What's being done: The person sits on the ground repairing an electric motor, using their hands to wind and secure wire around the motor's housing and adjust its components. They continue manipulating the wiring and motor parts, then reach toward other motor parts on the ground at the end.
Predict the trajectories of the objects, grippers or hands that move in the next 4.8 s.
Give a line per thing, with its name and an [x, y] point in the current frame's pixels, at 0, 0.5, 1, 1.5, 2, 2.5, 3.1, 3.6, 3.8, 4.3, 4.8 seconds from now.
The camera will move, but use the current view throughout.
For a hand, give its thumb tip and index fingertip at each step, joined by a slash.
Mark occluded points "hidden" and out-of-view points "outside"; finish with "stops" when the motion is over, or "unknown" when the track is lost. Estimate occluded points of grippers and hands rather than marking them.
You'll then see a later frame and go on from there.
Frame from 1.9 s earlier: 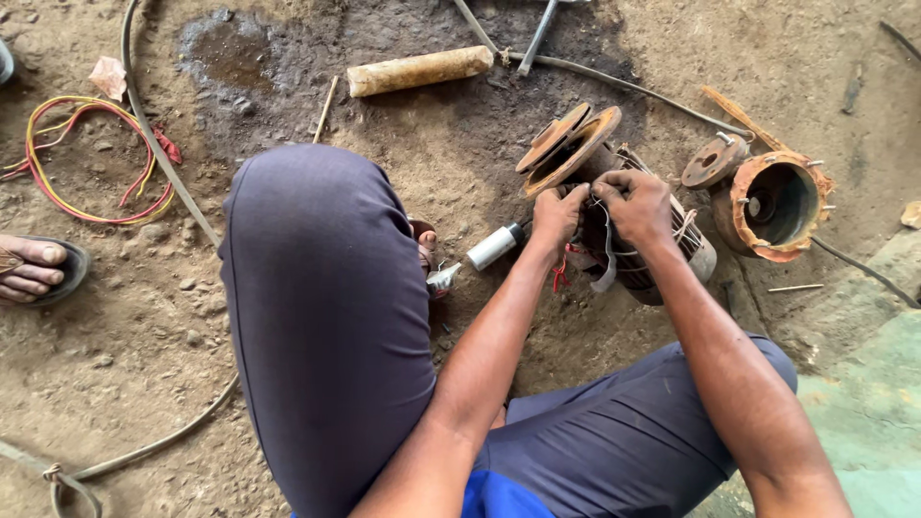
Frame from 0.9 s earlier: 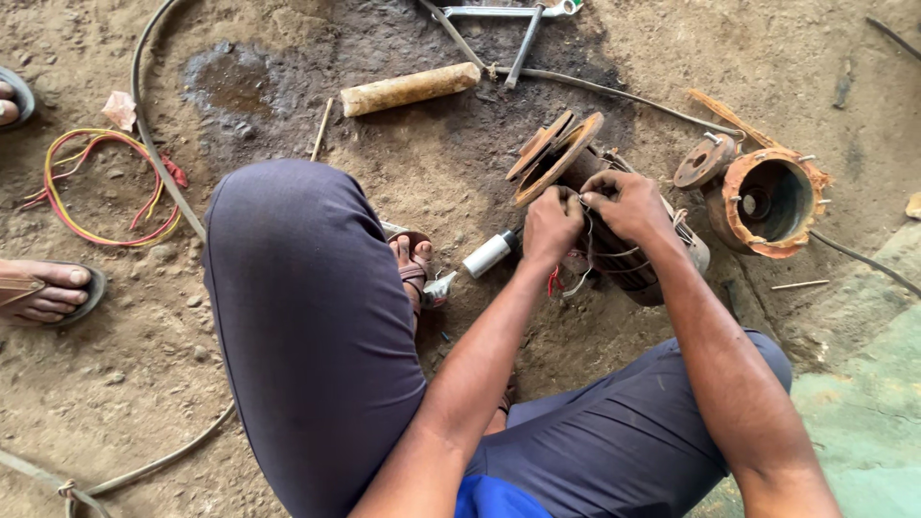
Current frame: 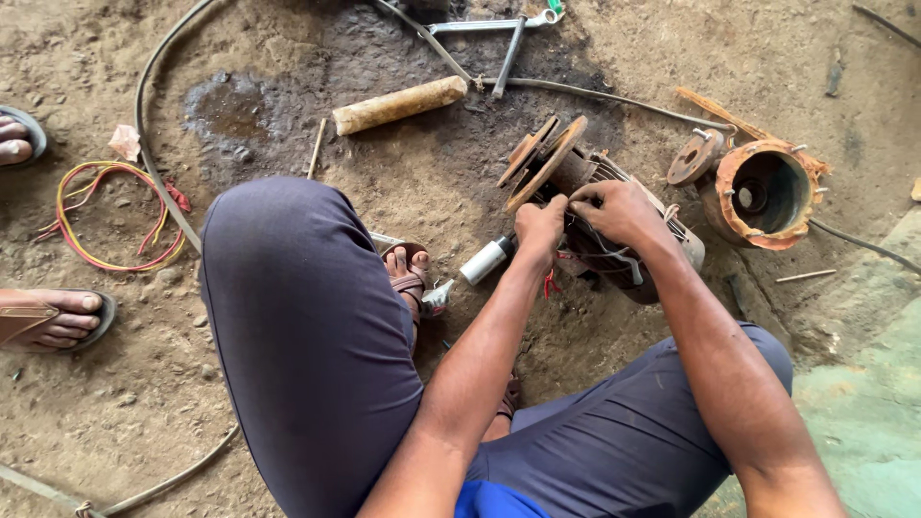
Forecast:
white tying cord: [594, 237] [580, 238] [568, 211] [567, 212] [582, 236] [566, 223] [562, 224] [570, 217] stops
left hand: [566, 194]/[555, 219] [563, 191]/[561, 206] [564, 190]/[560, 204] [551, 194]/[550, 210] [560, 200]/[558, 198] [549, 213]/[547, 214] [553, 209]/[548, 212] [563, 202]/[559, 200] stops

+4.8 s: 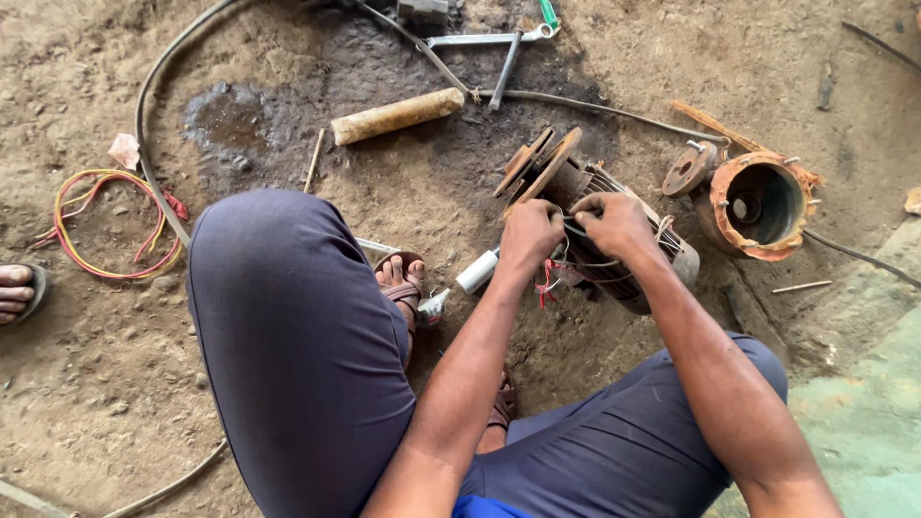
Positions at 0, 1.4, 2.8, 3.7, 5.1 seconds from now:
white tying cord: [566, 230] [569, 211] [573, 231] [583, 239] [557, 228]
left hand: [558, 213]/[558, 211] [564, 204]/[557, 210] [559, 202]/[554, 181] [560, 199]/[563, 186] [548, 220]/[536, 221]
right hand: [577, 216]/[576, 210] [571, 204]/[566, 193] [581, 211]/[584, 208] [579, 202]/[578, 193] [567, 220]/[563, 205]

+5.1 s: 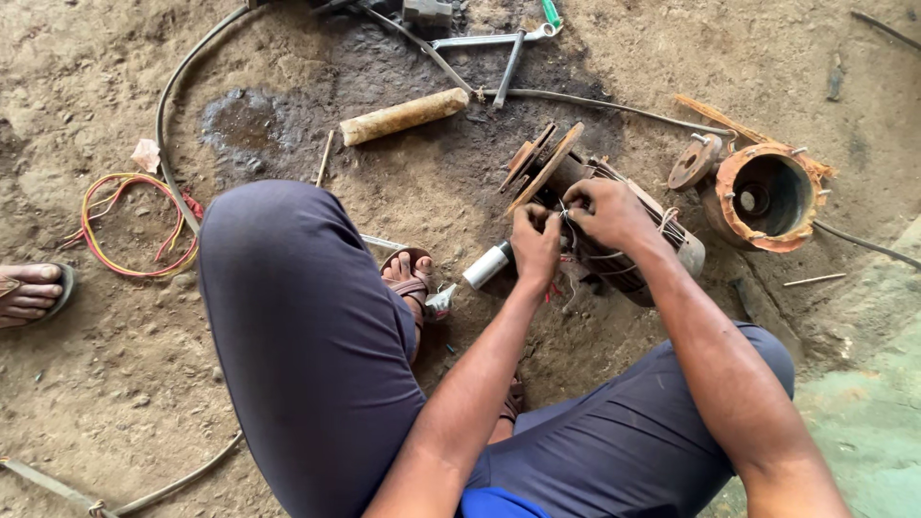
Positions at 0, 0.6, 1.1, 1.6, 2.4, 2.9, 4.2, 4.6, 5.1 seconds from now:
white tying cord: [563, 220] [570, 233] [583, 228] [584, 214] [603, 180] [577, 205] [794, 226] [749, 219] [760, 195]
left hand: [554, 213]/[542, 214] [538, 221]/[547, 231] [589, 242]/[584, 233] [563, 201]/[562, 207] [556, 171]/[568, 170] [558, 204]/[560, 189] [551, 197]/[542, 193] [542, 206]/[540, 206] [557, 188]/[560, 204]
right hand: [571, 211]/[567, 197] [566, 223]/[571, 216] [564, 212]/[561, 222] [576, 220]/[579, 214] [567, 199]/[569, 186] [572, 222]/[569, 205] [825, 171]/[823, 175] [762, 169]/[790, 163] [641, 156]/[644, 151]

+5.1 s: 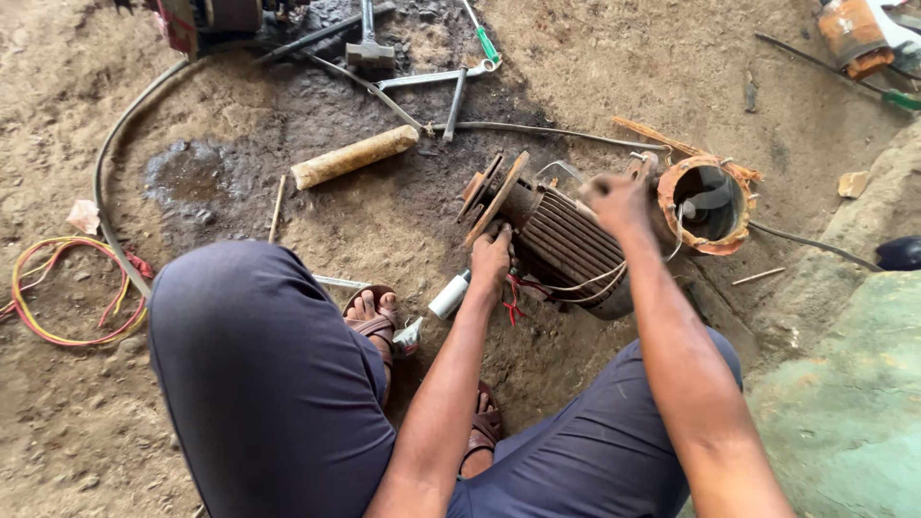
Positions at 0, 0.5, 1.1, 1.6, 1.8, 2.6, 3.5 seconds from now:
rusty ribbed electric motor: [564, 245] [564, 245] [564, 245] [564, 245] [564, 245] [555, 250] [552, 229]
white tying cord: [672, 233] [673, 256] [671, 330] stops
thin beige wire: [584, 285] [584, 285] [583, 312] [522, 341] [484, 321] [495, 323] hidden
left hand: [510, 215]/[516, 230] [549, 256]/[537, 242] [584, 330]/[584, 297] [529, 346]/[522, 339] [500, 354]/[492, 350] [521, 201]/[506, 194] [384, 289]/[374, 276]
right hand: [583, 181]/[586, 175] [771, 235]/[784, 235] [616, 318]/[605, 284] [523, 410]/[523, 398] [476, 410]/[482, 402] [532, 228]/[548, 207] [575, 194]/[617, 210]

